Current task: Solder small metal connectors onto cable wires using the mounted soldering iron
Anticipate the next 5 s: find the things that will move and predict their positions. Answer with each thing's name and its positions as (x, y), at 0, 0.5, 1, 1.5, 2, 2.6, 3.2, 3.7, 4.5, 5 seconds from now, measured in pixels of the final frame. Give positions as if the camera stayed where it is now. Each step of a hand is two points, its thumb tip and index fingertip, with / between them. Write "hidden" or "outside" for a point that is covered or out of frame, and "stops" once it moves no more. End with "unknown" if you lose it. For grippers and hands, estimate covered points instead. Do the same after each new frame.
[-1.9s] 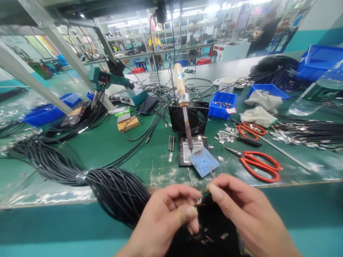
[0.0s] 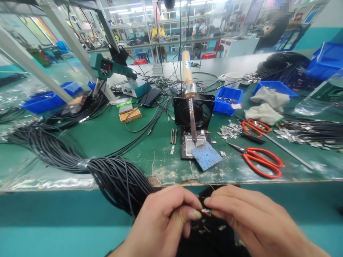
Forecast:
black cable with small metal connector: (206, 211) (206, 213) (207, 218) (202, 197) (198, 196) (198, 193) (196, 193) (197, 195) (199, 196) (202, 197)
thin solder wire: (212, 188) (211, 189) (209, 193) hidden hidden hidden (206, 184) hidden hidden (215, 178)
left hand: (195, 205)/(203, 218) (195, 205)/(202, 218) (194, 213)/(202, 229) (198, 205)/(197, 208) (198, 202)/(200, 191) (197, 202)/(199, 202) (196, 203)/(196, 192) (193, 201)/(200, 190) (196, 205)/(201, 202) (195, 207)/(202, 205)
right hand: (220, 211)/(206, 215) (223, 209)/(208, 215) (224, 211)/(206, 223) (221, 204)/(217, 200) (206, 201)/(202, 196) (206, 204)/(200, 200) (206, 207)/(197, 202) (207, 201)/(199, 194) (208, 205)/(199, 200) (212, 199)/(215, 211)

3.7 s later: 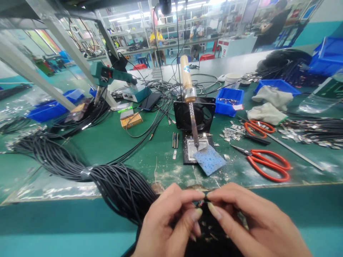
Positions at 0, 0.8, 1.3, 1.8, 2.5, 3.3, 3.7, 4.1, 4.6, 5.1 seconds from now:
black cable with small metal connector: (202, 203) (205, 204) (207, 205) (210, 213) (211, 218) (211, 218) (209, 214) (213, 219) (209, 214) (210, 215)
thin solder wire: hidden hidden (220, 185) (219, 189) (216, 197) hidden hidden (215, 193) stops
left hand: (198, 210)/(206, 197) (202, 214)/(206, 211) (201, 216)/(208, 214) (202, 215)/(210, 218) (205, 219)/(215, 221) (203, 216)/(214, 221) (202, 215)/(212, 217) (203, 217)/(217, 222) (200, 218)/(208, 215) (214, 220)/(211, 226)
right hand: (213, 209)/(205, 202) (215, 213)/(205, 209) (218, 207)/(222, 220) (240, 215)/(216, 209) (245, 230)/(216, 218) (221, 218)/(213, 225) (222, 215)/(214, 222) (225, 216)/(227, 230) (211, 204)/(216, 222) (213, 209)/(215, 222)

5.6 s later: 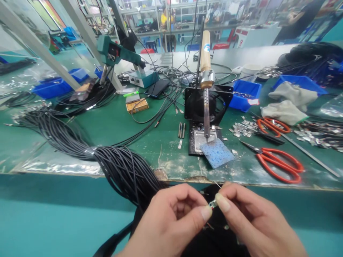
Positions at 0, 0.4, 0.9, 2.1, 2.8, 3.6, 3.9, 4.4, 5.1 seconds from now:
black cable with small metal connector: (213, 204) (214, 203) (213, 198) (211, 171) (206, 148) (206, 143) (206, 142) (206, 140) (206, 139)
left hand: (217, 205)/(211, 214) (216, 203)/(216, 209) (214, 201)/(217, 214) (210, 172)/(207, 185) (206, 148)/(203, 158) (206, 143)/(201, 153) (207, 141)/(202, 150) (208, 142)/(201, 150) (208, 140)/(202, 148)

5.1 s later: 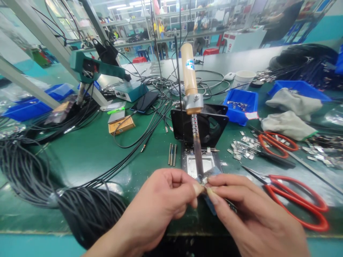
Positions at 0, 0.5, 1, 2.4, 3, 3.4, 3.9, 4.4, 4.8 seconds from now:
black cable with small metal connector: (204, 182) (204, 182) (204, 182) (204, 185) (212, 211) (211, 209) (206, 195) (203, 187) (204, 184)
thin solder wire: hidden hidden hidden hidden hidden (238, 217) (231, 201) (226, 193) (226, 192)
left hand: (206, 185)/(199, 198) (206, 185)/(199, 200) (206, 186)/(199, 199) (206, 187)/(200, 201) (215, 213)/(213, 227) (213, 211)/(211, 228) (209, 195)/(201, 211) (204, 190)/(201, 203) (206, 185)/(202, 201)
right hand: (214, 196)/(212, 197) (215, 199)/(212, 198) (213, 197)/(210, 197) (215, 203)/(212, 204) (219, 208)/(222, 216) (213, 205)/(217, 215) (209, 191)/(211, 200) (209, 184)/(210, 189) (208, 183)/(209, 187)

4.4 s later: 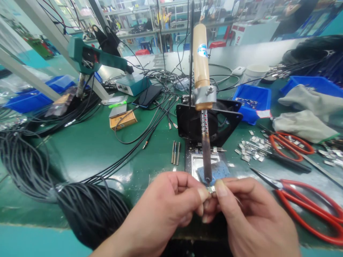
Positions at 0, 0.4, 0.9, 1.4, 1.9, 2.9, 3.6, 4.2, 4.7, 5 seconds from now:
black cable with small metal connector: (211, 190) (211, 187) (212, 187) (211, 186) (211, 186) (212, 187) (212, 187) (211, 187) (214, 207) (222, 226)
left hand: (212, 194)/(209, 208) (213, 188)/(210, 206) (213, 190)/(211, 206) (213, 189)/(210, 204) (211, 188)/(209, 202) (212, 189)/(207, 205) (212, 190)/(209, 205) (210, 189)/(207, 203) (219, 211)/(213, 230) (228, 238)/(224, 256)
right hand: (216, 187)/(218, 193) (215, 186)/(217, 191) (218, 187)/(219, 190) (218, 186)/(219, 189) (216, 186)/(218, 191) (217, 187)/(220, 192) (216, 187)/(218, 192) (216, 186)/(218, 192) (224, 207)/(227, 212) (232, 229)/(236, 235)

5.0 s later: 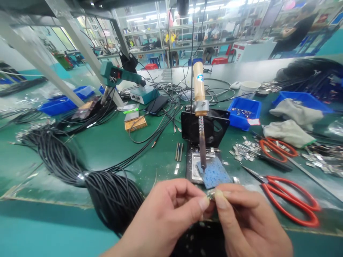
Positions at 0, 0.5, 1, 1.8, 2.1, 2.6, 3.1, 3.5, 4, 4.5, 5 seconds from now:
black cable with small metal connector: (211, 194) (201, 209) (195, 209) (188, 204) (204, 228) (204, 236) (204, 232) (211, 253) outside outside (207, 252)
blue square sponge: (214, 173) (211, 169) (209, 186) (200, 191) (222, 198) stops
left hand: (213, 199)/(210, 213) (208, 216)/(202, 212) (196, 220)/(194, 195) (191, 216)/(187, 187) (201, 247)/(201, 225) (198, 247)/(203, 227) (196, 241)/(202, 233) (204, 252)/(209, 253) outside (201, 252)/outside (199, 247)/(206, 252)
right hand: (218, 198)/(219, 200) (221, 166)/(227, 171) (220, 186)/(227, 198) (213, 189)/(218, 200) (240, 213)/(235, 209) (215, 236)/(201, 228) (216, 236)/(201, 231) (236, 250)/(211, 253) (231, 255)/outside outside outside

